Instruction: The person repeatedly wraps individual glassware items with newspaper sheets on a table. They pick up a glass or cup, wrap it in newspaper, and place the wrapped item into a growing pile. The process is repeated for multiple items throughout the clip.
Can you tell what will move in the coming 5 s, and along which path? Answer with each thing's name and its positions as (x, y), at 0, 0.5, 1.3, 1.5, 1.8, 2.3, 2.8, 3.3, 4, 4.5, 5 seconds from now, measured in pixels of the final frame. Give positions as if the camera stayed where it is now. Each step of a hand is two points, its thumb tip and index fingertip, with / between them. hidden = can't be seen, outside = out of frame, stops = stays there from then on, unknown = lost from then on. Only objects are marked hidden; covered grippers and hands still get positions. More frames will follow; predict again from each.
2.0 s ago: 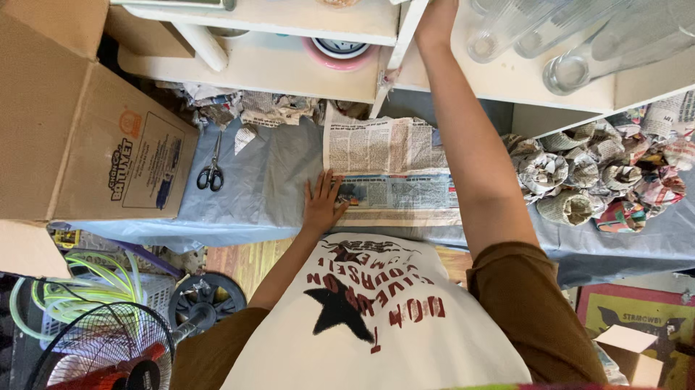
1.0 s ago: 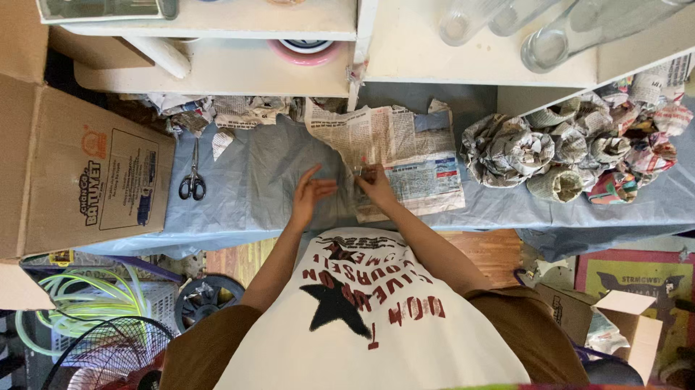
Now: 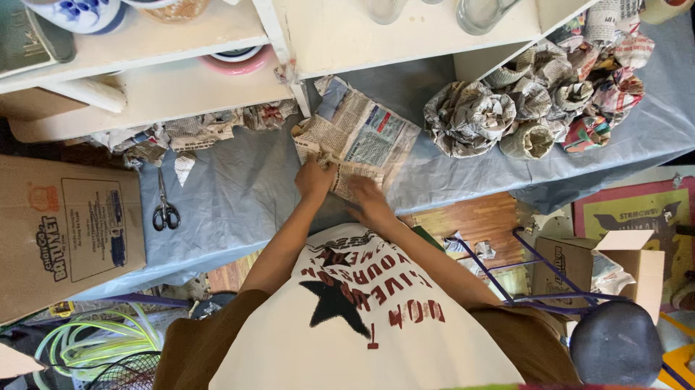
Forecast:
newspaper sheet with blue panel: (354, 141) (353, 136) (347, 133) (350, 135) (354, 133) (363, 133) (362, 134) (358, 136) (372, 140) (370, 137) (363, 139)
left hand: (335, 163)/(318, 159) (330, 170)/(321, 165) (336, 152)/(324, 160) (342, 152)/(331, 158) (346, 152)/(329, 146) (343, 155)/(332, 153) (348, 144)/(342, 154) (346, 146)/(337, 146) (362, 132)/(350, 131) (364, 123)/(349, 126) (368, 122)/(343, 125)
right hand: (351, 212)/(350, 182) (347, 192)/(348, 166) (359, 175)/(380, 155) (364, 178)/(380, 152) (373, 174)/(378, 148) (387, 157)/(399, 138) (377, 162)/(384, 138) (374, 145)/(379, 137) (377, 155)/(401, 125) (376, 154)/(382, 126) (365, 163)/(377, 140)

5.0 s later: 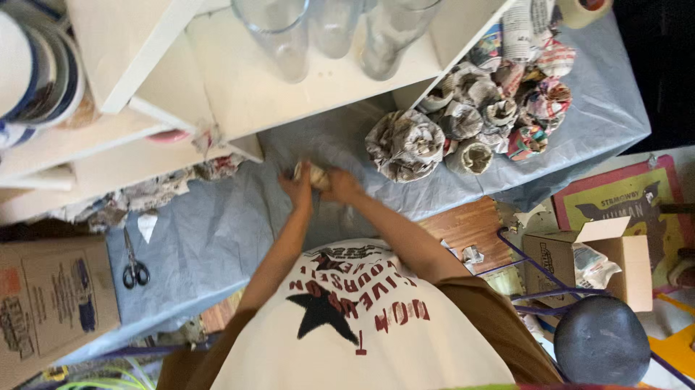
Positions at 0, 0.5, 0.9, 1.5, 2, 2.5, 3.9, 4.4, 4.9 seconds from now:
newspaper sheet with blue panel: (313, 174) (381, 181) (469, 179) (473, 148) (481, 155) (482, 138) stops
newspaper sheet with red headline: hidden hidden hidden hidden hidden hidden (84, 193) (161, 223) (219, 219)
left hand: (312, 159)/(292, 164) (399, 196)/(391, 172) (454, 197)/(444, 160) (465, 180)/(468, 157) (481, 179)/(492, 154) (412, 192)/(419, 186) (79, 193)/(83, 190) (156, 246)/(163, 236) (204, 235)/(216, 237)
right hand: (317, 196)/(328, 172) (379, 211)/(395, 168) (449, 199)/(476, 172) (461, 164)/(488, 145) (476, 165)/(492, 139) (479, 176)/(525, 161) (225, 196)/(217, 190) (212, 209)/(215, 189) (247, 219)/(236, 204)

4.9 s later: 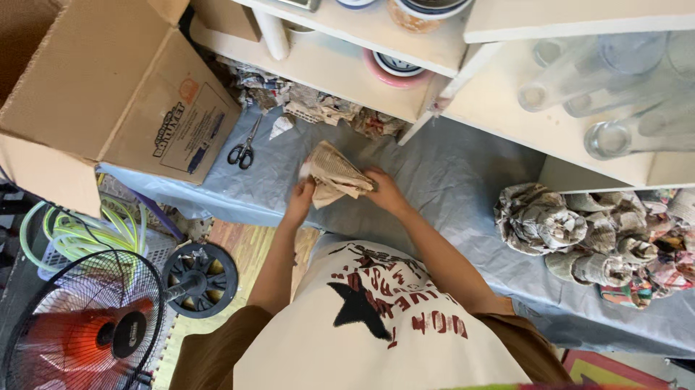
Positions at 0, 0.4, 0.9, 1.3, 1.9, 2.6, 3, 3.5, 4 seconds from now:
newspaper sheet with red headline: (336, 174) (373, 187) (380, 190) (378, 174) (383, 183) (404, 186) (400, 191) stops
left hand: (314, 177)/(318, 185) (341, 174)/(330, 183) (354, 180)/(348, 183) (367, 197)/(360, 194) (350, 196)/(343, 196) (384, 204)/(384, 180) (378, 207)/(380, 178) (372, 205)/(370, 177) (368, 204)/(370, 176)
right hand: (358, 191)/(358, 173) (433, 189)/(429, 188) (455, 209)/(461, 202) (443, 199)/(458, 182) (423, 215)/(435, 193) (404, 228)/(410, 196) (419, 221)/(431, 193) (433, 214)/(454, 192) (435, 205)/(449, 184)

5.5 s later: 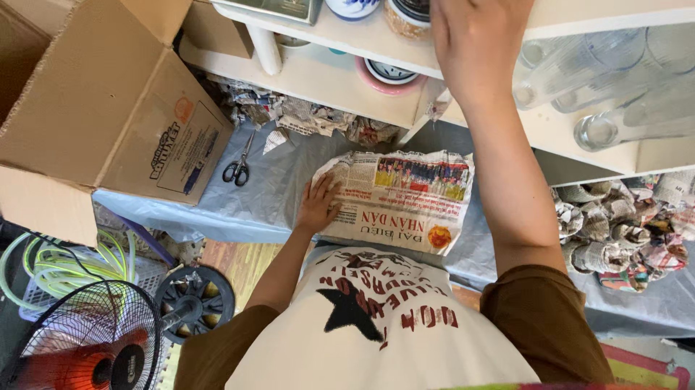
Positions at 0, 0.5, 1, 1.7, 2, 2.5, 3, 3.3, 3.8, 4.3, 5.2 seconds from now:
newspaper sheet with red headline: (389, 200) (389, 200) (383, 195) (391, 190) (393, 189) (390, 174) (397, 177) (387, 183) (361, 193) (368, 194) (392, 206)
left hand: (340, 205)/(339, 183) (340, 207)/(333, 181) (332, 207)/(306, 182) (353, 195)/(359, 194) (382, 232)/(387, 199) (376, 195)/(367, 181) (380, 200)/(382, 187) (376, 204)/(380, 196) (388, 197)/(382, 180) (376, 196)/(374, 165) (425, 208)/(437, 190)

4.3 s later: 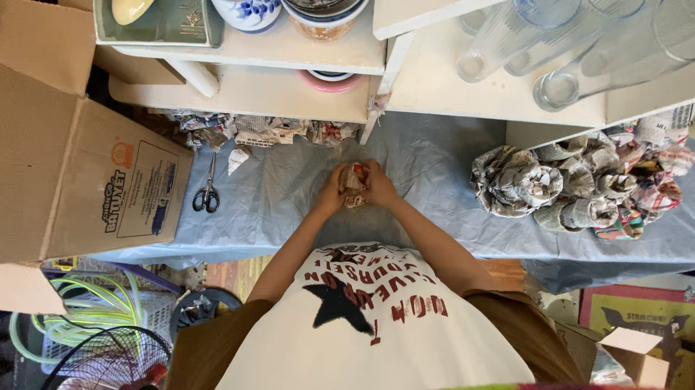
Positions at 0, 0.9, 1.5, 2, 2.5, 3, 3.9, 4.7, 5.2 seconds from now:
newspaper sheet with red headline: (354, 184) (417, 200) (542, 228) (575, 230) (585, 219) (590, 219) outside (661, 187) outside
left hand: (353, 191)/(344, 160) (402, 195)/(411, 174) (520, 212)/(526, 204) (572, 212)/(570, 207) (583, 195)/(575, 191) (595, 224)/(601, 203) (547, 214)/(553, 208) (543, 210)/(549, 205) (524, 213)/(528, 198)
right hand: (356, 192)/(363, 161) (406, 222)/(435, 179) (519, 243)/(525, 233) (570, 229)/(562, 218) (588, 219)/(577, 210) (594, 214)/(589, 201) outside (640, 191)/(656, 184) outside

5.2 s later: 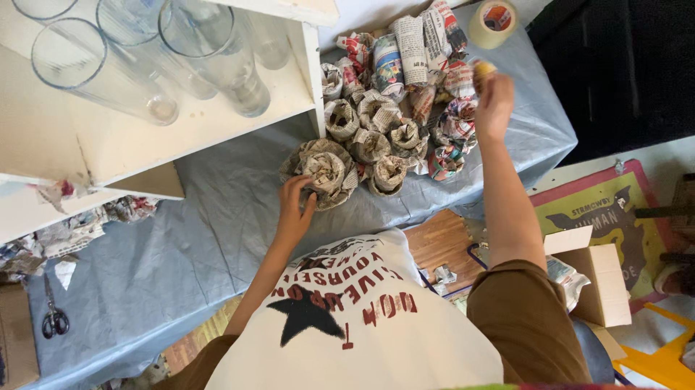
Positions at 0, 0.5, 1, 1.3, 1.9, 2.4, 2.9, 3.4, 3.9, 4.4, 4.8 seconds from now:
newspaper sheet with red headline: (482, 78) (458, 106) (459, 103) (458, 107) (461, 96) stops
left hand: (315, 196)/(311, 181) (316, 196)/(313, 181) (315, 194)/(314, 181) (314, 197)/(315, 188) (298, 194)/(298, 183) (221, 217)/(221, 210) (74, 233)/(56, 230) outside outside outside (65, 199)/(73, 200)
right hand: (487, 82)/(488, 77) (481, 87)/(488, 92) (474, 101)/(469, 87) (469, 112)/(469, 104) (460, 99)/(469, 70) (233, 195)/(215, 179) (169, 238)/(168, 229) (184, 230)/(180, 224) (175, 237)/(170, 232) (180, 240)/(177, 235) (136, 229)/(140, 228)

